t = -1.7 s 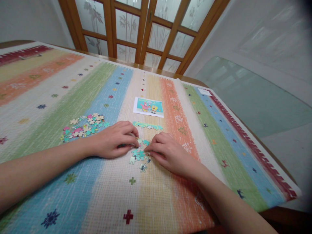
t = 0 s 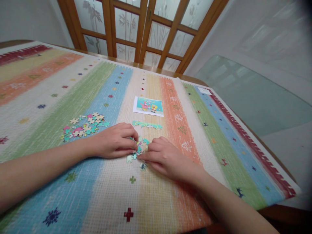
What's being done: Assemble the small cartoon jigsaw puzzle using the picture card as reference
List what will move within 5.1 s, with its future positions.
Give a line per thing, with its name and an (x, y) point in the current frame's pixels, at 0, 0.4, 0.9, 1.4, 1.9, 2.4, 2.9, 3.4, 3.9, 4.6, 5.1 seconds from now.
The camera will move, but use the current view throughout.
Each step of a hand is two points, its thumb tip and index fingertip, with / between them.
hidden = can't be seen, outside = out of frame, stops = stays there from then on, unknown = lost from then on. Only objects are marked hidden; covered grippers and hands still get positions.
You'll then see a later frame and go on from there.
dark-patterned puzzle piece: (143, 166) (143, 166) (143, 166) (143, 166) (144, 166) (141, 159) stops
left hand: (135, 151)/(137, 151) (133, 151)/(136, 152) (134, 152)/(137, 153) (133, 152)/(138, 152) (136, 171)/(146, 174) (135, 154)/(145, 155) (131, 135)/(140, 136) stops
right hand: (145, 160)/(138, 159) (157, 147)/(155, 150) (151, 151)/(151, 151) (151, 155)/(149, 155) (161, 150)/(158, 152) (164, 144)/(158, 144) (167, 140)/(163, 142) (171, 138)/(165, 141) (161, 143)/(161, 142) (168, 137)/(161, 138) (168, 137)/(162, 139)

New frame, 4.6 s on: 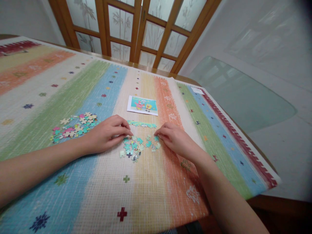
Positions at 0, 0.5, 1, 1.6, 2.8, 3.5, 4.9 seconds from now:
left hand: (126, 135)/(133, 137) (125, 135)/(133, 137) (125, 134)/(133, 135) (121, 128)/(131, 128) (124, 137)/(128, 139) (124, 147)/(127, 147) (122, 130)/(126, 132)
right hand: (162, 135)/(155, 137) (162, 135)/(157, 137) (148, 147)/(151, 142) (142, 146)/(138, 140) (137, 152)/(134, 151) (151, 140)/(141, 142) (136, 146)/(138, 146)

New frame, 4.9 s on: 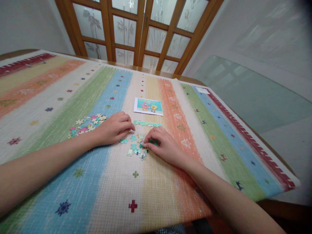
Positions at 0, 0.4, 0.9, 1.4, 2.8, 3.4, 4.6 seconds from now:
teal puzzle piece: (142, 145) (141, 145) (154, 132) (164, 125) (167, 130) (169, 138) (169, 138)
right hand: (144, 145)/(145, 145) (144, 147)/(142, 146) (157, 131)/(155, 132) (164, 123)/(165, 125) (166, 126)/(168, 130) (167, 132)/(167, 134) (166, 133)/(164, 135)

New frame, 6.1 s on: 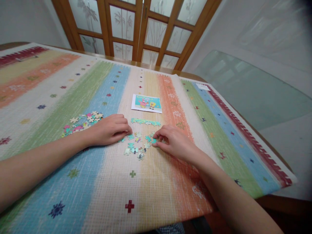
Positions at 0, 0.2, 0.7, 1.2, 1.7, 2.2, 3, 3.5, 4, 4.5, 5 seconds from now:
turquoise puzzle piece: (130, 136) (130, 136) (130, 136) (130, 136) (131, 138) (130, 136) (140, 137) (157, 124) (162, 123) (162, 124) (164, 128)
left hand: (127, 133)/(131, 135) (127, 133)/(131, 135) (128, 130)/(132, 132) (126, 127)/(133, 130) (131, 140)/(130, 135) (132, 141)/(131, 134) (139, 139)/(136, 138) (136, 134)/(138, 131) (132, 131)/(136, 128) (130, 128)/(135, 126) (123, 144)/(122, 136)
right hand: (154, 144)/(155, 140) (155, 144)/(156, 138) (161, 136)/(159, 137) (162, 135)/(159, 138) (161, 135)/(160, 138) (157, 136)/(156, 139) (141, 140)/(140, 138) (161, 126)/(158, 127) (165, 125)/(162, 126) (165, 125)/(162, 128) (167, 129)/(165, 131)

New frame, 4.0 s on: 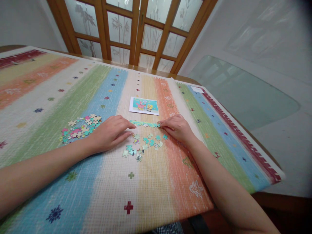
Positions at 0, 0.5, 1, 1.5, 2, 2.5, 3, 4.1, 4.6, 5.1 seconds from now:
turquoise puzzle piece: (159, 125) (159, 126) (161, 130) stops
mint green puzzle piece: (129, 148) (129, 148) (129, 148) (129, 148) (129, 148) hidden hidden hidden hidden (139, 142)
teal puzzle piece: (120, 141) (120, 141) (120, 141) (122, 140) (128, 141) hidden hidden hidden hidden hidden
left hand: (130, 133)/(134, 130) (128, 130)/(133, 128) (121, 146)/(120, 138) (121, 141)/(121, 139) (128, 145)/(131, 144) (128, 147)/(131, 147) (131, 153)/(134, 149) (130, 155)/(130, 150) (136, 153)/(133, 150) (138, 143)/(134, 142)
right hand: (162, 127)/(159, 128) (162, 127)/(159, 129) (164, 130)/(162, 133) (167, 132)/(163, 135) (167, 132)/(164, 135) (167, 132)/(163, 135) (166, 131)/(164, 135) (166, 131)/(164, 135) (166, 132)/(163, 135) (150, 141)/(148, 143)

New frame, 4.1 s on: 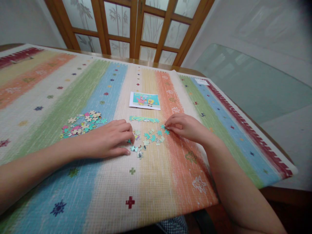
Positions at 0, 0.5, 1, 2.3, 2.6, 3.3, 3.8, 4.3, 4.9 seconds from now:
mint green puzzle piece: hidden hidden (139, 138) (142, 135) (148, 134) (165, 120) (161, 120) (160, 121) (165, 121)
left hand: (130, 151)/(131, 146) (136, 149)/(134, 146) (138, 139)/(135, 138) (140, 139)/(138, 144) (141, 138)/(141, 142) (135, 131)/(136, 131) stops
right hand: (168, 127)/(166, 130) (168, 127)/(165, 130) (151, 137)/(149, 138) (144, 133)/(145, 140) (149, 128)/(151, 137) (165, 116)/(168, 123) (162, 117)/(162, 121) (161, 118)/(162, 120) (164, 120)/(165, 122)

